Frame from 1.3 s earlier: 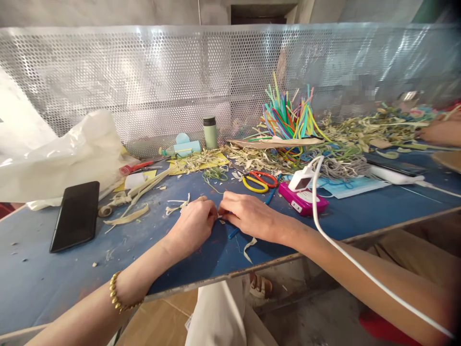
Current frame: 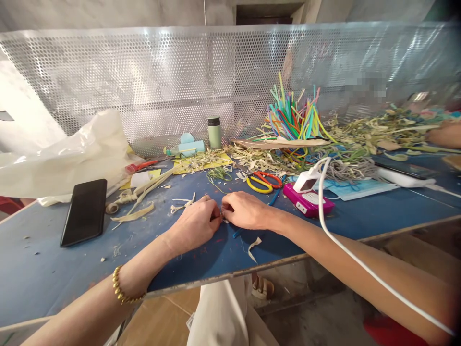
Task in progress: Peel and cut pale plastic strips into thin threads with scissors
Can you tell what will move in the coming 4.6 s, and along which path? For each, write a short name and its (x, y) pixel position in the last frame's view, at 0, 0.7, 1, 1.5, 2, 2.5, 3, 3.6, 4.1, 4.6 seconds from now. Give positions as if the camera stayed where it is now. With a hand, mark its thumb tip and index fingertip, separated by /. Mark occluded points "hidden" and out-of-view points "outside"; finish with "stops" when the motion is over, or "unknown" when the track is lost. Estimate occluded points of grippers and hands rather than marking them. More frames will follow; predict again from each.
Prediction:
tiny pale strip piece: (222, 216) (222, 215) (221, 213) (222, 212) hidden hidden hidden (222, 200) (222, 205) (219, 192)
left hand: (216, 215)/(217, 219) (216, 215)/(217, 217) (215, 215)/(216, 218) (216, 212)/(218, 219) (214, 210)/(217, 215) (216, 210)/(217, 215) (217, 210)/(217, 216) (218, 208)/(219, 210) (218, 210)/(219, 217) (213, 196)/(216, 202)
right hand: (226, 212)/(227, 215) (229, 207)/(228, 211) (226, 213)/(230, 218) (227, 213)/(227, 215) (226, 212)/(225, 214) (227, 209)/(229, 213) (227, 209)/(227, 213) (225, 210)/(229, 211) (226, 210)/(227, 209) (223, 191)/(222, 196)

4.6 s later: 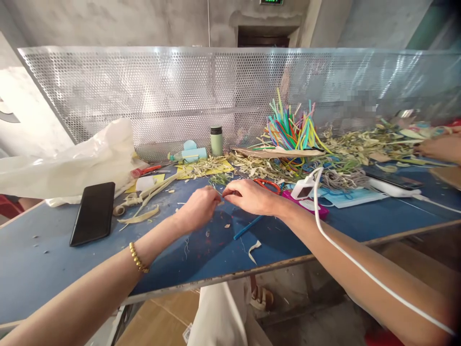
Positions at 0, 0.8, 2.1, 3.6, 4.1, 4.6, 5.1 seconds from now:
knotted pale strip figure: (181, 206) (181, 206) (181, 206) (181, 206) (194, 206) (204, 184) (199, 170)
tiny pale strip piece: (222, 197) (211, 189) (210, 181) (211, 171) (205, 187) (211, 182) (215, 174)
left hand: (216, 201)/(218, 207) (209, 192)/(210, 194) (216, 184)/(210, 192) (207, 182)/(208, 187) (191, 209)/(195, 210) (211, 189)/(207, 192) (205, 175)/(203, 179)
right hand: (226, 197)/(224, 201) (214, 194)/(217, 198) (210, 183)/(211, 183) (211, 172)/(212, 176) (208, 188)/(210, 193) (213, 183)/(214, 187) (215, 177)/(215, 180)

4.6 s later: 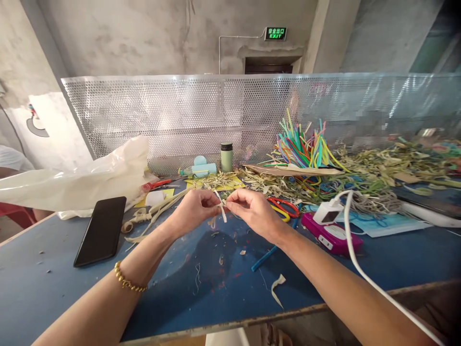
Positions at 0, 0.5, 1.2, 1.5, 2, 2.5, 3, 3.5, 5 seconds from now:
knotted pale strip figure: (220, 205) (215, 191) (215, 194) (223, 197) (214, 205) (233, 185) (229, 193) (226, 192) (226, 199)
tiny pale strip piece: (225, 202) (229, 193) (216, 220) hidden hidden hidden hidden hidden hidden
left hand: (225, 210)/(220, 213) (219, 195)/(217, 198) (215, 197)/(211, 202) (220, 199)/(219, 204) (208, 202)/(206, 206) (215, 214)/(214, 222) (229, 210)/(242, 204) (228, 194)/(231, 191) (228, 201)/(232, 207)
right hand: (228, 203)/(228, 207) (230, 197)/(229, 200) (223, 218)/(222, 224) (222, 211)/(223, 216) (222, 218)/(219, 225) (238, 197)/(236, 203) (233, 205)/(231, 212) (229, 207)/(227, 215) (242, 191)/(243, 193)

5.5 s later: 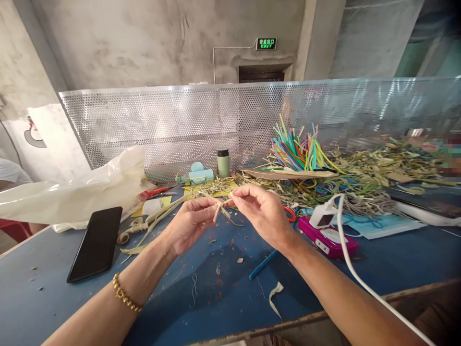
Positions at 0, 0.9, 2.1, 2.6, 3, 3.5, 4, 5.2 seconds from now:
knotted pale strip figure: (220, 205) (228, 212) (227, 208) (226, 208) (226, 210) (223, 208) (228, 213) (227, 209)
left hand: (222, 207)/(225, 208) (232, 216)/(236, 220) (230, 211)/(230, 220) (232, 213)/(225, 229) (233, 214)/(228, 229) (231, 212)/(227, 226) (235, 217)/(230, 234) (229, 209)/(228, 214)
right hand: (233, 199)/(234, 199) (234, 202)/(233, 205) (231, 205)/(230, 209) (232, 206)/(233, 215) (230, 208)/(232, 218) (230, 211)/(225, 217) (230, 210)/(234, 215) (230, 206)/(230, 211)

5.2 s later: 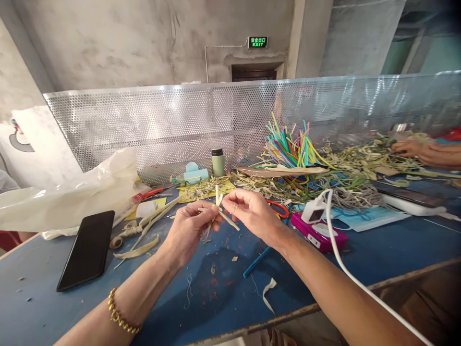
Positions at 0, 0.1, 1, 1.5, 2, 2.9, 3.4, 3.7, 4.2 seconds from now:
left hand: (222, 208)/(221, 213) (220, 207)/(219, 212) (225, 213)/(223, 219) (225, 212)/(224, 217) (224, 209)/(223, 215) (225, 210)/(231, 210) (228, 214)/(224, 219) stops
right hand: (222, 205)/(223, 210) (222, 207)/(223, 212) (226, 203)/(222, 209) (225, 200)/(229, 211) (217, 205)/(223, 213) (225, 197)/(235, 211) (218, 208)/(225, 217) (218, 208)/(224, 216) (222, 199)/(225, 206)

